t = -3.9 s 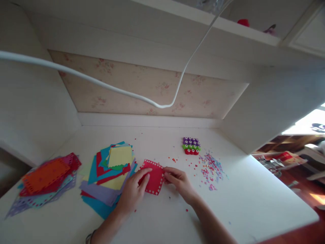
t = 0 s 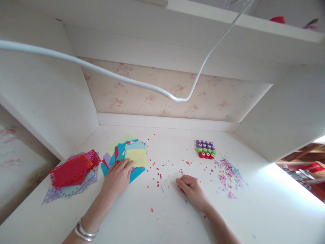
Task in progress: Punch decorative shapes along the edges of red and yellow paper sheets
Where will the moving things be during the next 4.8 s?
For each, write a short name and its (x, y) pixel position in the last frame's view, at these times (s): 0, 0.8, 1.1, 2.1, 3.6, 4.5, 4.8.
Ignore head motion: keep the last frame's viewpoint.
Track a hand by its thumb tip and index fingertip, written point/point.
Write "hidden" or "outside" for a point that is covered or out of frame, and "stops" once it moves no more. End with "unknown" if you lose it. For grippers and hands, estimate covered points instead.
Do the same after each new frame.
purple craft punch: (198, 142) (198, 142) (198, 142) (198, 141) (167, 129) stops
yellow paper sheet: (137, 158) (139, 156) (161, 177) (164, 187) (166, 186) (162, 180) (161, 179)
red craft punch: (202, 155) (202, 155) (202, 155) (202, 155) (170, 139) stops
cluster of colorful craft punches: (206, 149) (206, 149) (206, 149) (204, 148) (173, 134) stops
left hand: (131, 168)/(135, 163) (133, 165)/(136, 159) (156, 191)/(159, 178) (204, 162)/(195, 147) (166, 174)/(170, 168) (158, 195)/(165, 193) (157, 195)/(166, 192)
right hand: (177, 178)/(184, 192) (177, 177)/(184, 191) (178, 176)/(179, 187) (212, 139)/(210, 138) (185, 151)/(180, 146) (172, 181)/(181, 191) (174, 182)/(179, 187)

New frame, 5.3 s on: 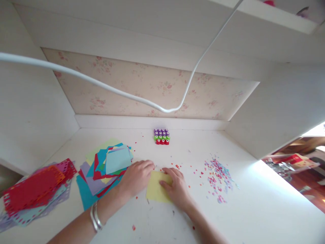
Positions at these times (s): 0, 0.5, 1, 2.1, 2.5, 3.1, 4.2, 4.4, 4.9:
yellow paper sheet: (159, 186) (164, 171) (163, 176) (162, 179) (161, 180) (159, 180) (159, 185) (159, 183) (157, 188)
red craft punch: (158, 142) (159, 141) (146, 162) (143, 185) stops
left hand: (149, 171)/(156, 170) (154, 145)/(162, 142) (145, 164)/(150, 160) (143, 191)/(143, 183) stops
right hand: (164, 182)/(162, 171) (172, 167)/(173, 158) (172, 169)/(171, 165) (172, 170)/(168, 167) (172, 172)/(167, 169) (171, 174)/(166, 171) (165, 182)/(162, 175) (163, 187)/(160, 177) (158, 195)/(155, 186)

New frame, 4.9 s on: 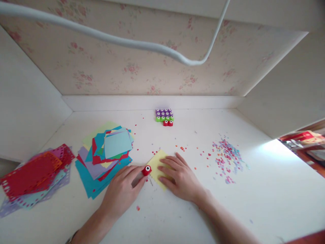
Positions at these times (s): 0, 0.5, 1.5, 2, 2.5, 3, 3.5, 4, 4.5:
yellow paper sheet: (160, 169) (160, 173) (159, 178) (160, 177) (160, 179) stops
left hand: (145, 176)/(147, 168) (144, 177)/(146, 169) (144, 177)/(146, 168) (145, 177)/(146, 168) (147, 167)/(149, 169) (153, 167)/(147, 172) (153, 167)/(148, 172) (148, 166)/(144, 171) (148, 167)/(145, 171)
right hand: (162, 179)/(158, 170) (160, 183)/(157, 172) (160, 187)/(154, 174) stops

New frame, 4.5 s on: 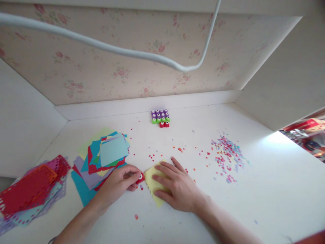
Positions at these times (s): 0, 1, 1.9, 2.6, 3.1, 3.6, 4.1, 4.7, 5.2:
yellow paper sheet: (158, 185) (163, 184) (162, 187) (162, 191) (162, 191) (160, 191) (159, 191) (158, 194) (159, 195)
left hand: (143, 174)/(142, 177) (139, 182)/(141, 174) (137, 182)/(142, 174) (136, 182)/(141, 173) (136, 182)/(141, 173) (138, 183)/(142, 175) (138, 183)/(143, 176) (139, 183)/(143, 176) (141, 184)/(145, 178)
right hand: (157, 193)/(153, 179) (165, 173)/(164, 164) (163, 169)/(162, 166) (162, 172)/(161, 170) (162, 173)/(161, 170) (162, 174)/(160, 172) (161, 174)/(159, 173) (159, 176)/(157, 176) (159, 178)/(155, 176)

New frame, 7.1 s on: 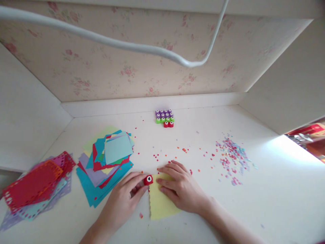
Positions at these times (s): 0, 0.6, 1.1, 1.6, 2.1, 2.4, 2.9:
red craft punch: (148, 180) (150, 181) (151, 182) (149, 183) (137, 181) (141, 184) (179, 156)
left hand: (146, 186)/(149, 177) (150, 177)/(153, 180) (152, 176)/(151, 183) (151, 177)/(150, 184) (137, 179)/(141, 177) (142, 187)/(142, 171) (152, 190)/(157, 184)
right hand: (162, 188)/(156, 183) (162, 188)/(156, 184) (162, 189)/(157, 185) (163, 188)/(157, 185) (163, 187)/(158, 182) (162, 190)/(155, 177) (182, 158)/(180, 153)

